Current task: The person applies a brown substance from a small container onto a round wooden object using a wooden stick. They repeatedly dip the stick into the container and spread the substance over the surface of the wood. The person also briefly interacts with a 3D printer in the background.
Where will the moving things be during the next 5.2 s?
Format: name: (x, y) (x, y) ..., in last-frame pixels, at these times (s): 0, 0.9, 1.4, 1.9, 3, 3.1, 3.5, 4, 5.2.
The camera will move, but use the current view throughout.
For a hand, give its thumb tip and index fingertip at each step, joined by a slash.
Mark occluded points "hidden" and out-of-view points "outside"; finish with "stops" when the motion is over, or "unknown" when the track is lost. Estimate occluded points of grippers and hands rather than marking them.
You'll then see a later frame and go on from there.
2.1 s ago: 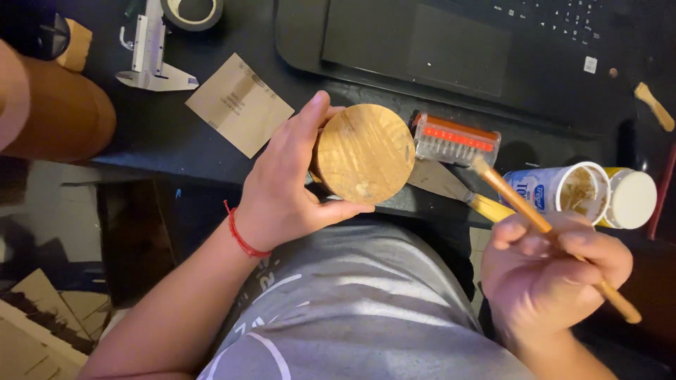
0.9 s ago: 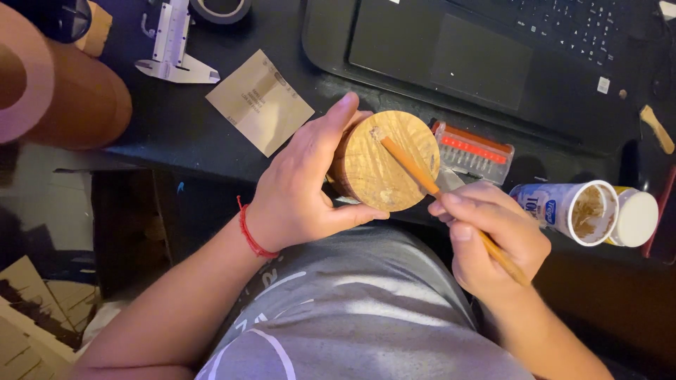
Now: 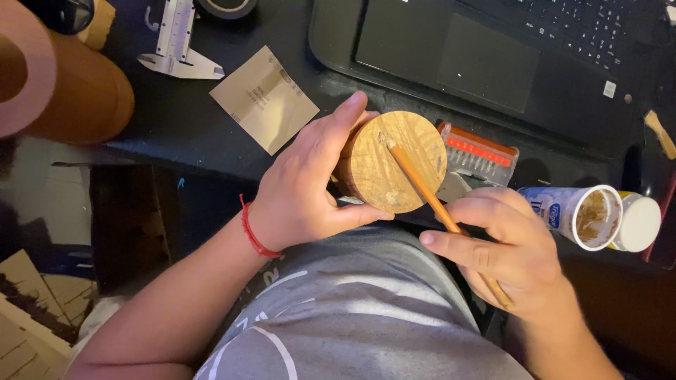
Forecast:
long wooden stick: (448, 223) (553, 239) (529, 190) (572, 217) (602, 137) (603, 129) (583, 135) (579, 149) (566, 164)
right hand: (441, 238)/(425, 238) (554, 261)/(539, 216) (558, 199)/(526, 179) (578, 203)/(546, 193) (536, 125)/(513, 147) (533, 121)/(517, 140) (481, 135)/(459, 142) (487, 143)/(468, 141) (457, 147)/(452, 152)

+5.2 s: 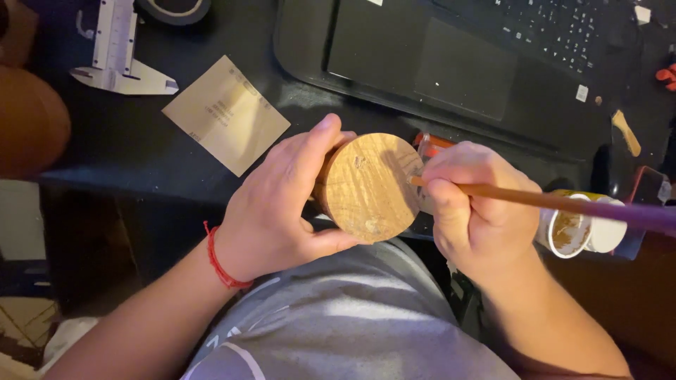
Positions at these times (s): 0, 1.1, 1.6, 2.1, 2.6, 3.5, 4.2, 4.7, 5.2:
long wooden stick: (549, 201) (545, 160) (536, 270) (533, 175) (572, 190) (529, 117) (536, 161) (507, 198) (512, 250)
right hand: (438, 180)/(432, 179) (492, 164)/(466, 169) (463, 223)/(449, 200) (480, 175)/(449, 171) (507, 186)/(476, 168) (425, 144)/(429, 145) (477, 169)/(484, 157) (464, 194)/(475, 201) (469, 233)/(459, 245)

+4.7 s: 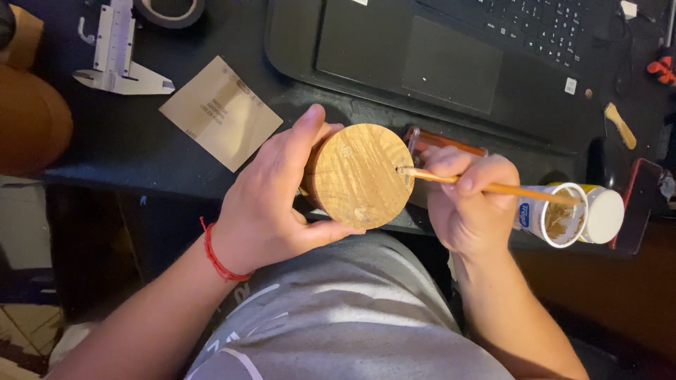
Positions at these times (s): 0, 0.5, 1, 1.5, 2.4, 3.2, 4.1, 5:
long wooden stick: (491, 187) (497, 237) (506, 222) (493, 206) (497, 172) (494, 167) (526, 179) (441, 215)
right hand: (451, 185)/(461, 191) (454, 221)/(447, 235) (458, 204)/(453, 231) (465, 212)/(457, 224) (475, 171)/(466, 170) (478, 166)/(459, 160) (491, 176)/(469, 163) (406, 191)/(399, 204)

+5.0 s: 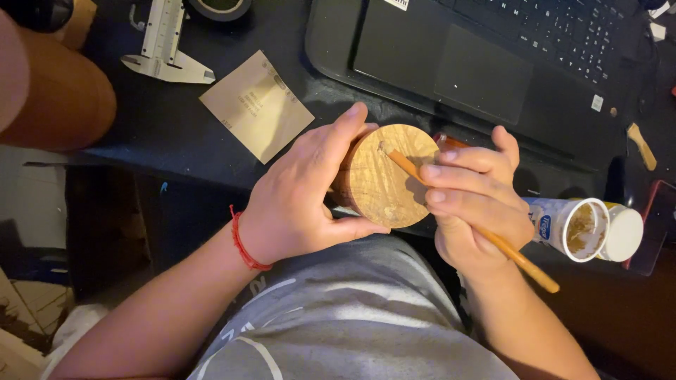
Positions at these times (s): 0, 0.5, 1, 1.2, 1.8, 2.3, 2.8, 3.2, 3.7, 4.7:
long wooden stick: (470, 218) (459, 230) (502, 269) (506, 275) (505, 266) (525, 259) (545, 235) (538, 177) (498, 242) (495, 273)
right hand: (436, 193)/(427, 205) (447, 219)/(418, 232) (466, 251)/(466, 254) (464, 265)/(470, 255) (464, 252)/(464, 237) (427, 232)/(414, 216) (491, 230)/(476, 211) (460, 179)/(442, 197) (463, 210)/(443, 244) (440, 236)/(449, 244)

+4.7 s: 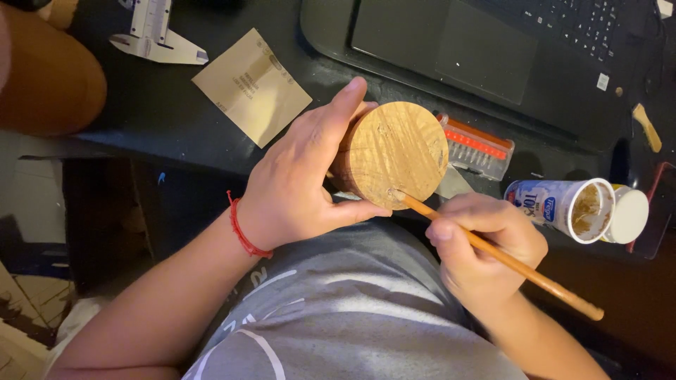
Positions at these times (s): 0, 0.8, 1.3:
long wooden stick: (495, 253) (454, 269) (480, 261)
right hand: (439, 217)/(448, 225) (418, 236)/(430, 228) (432, 232)/(448, 222)

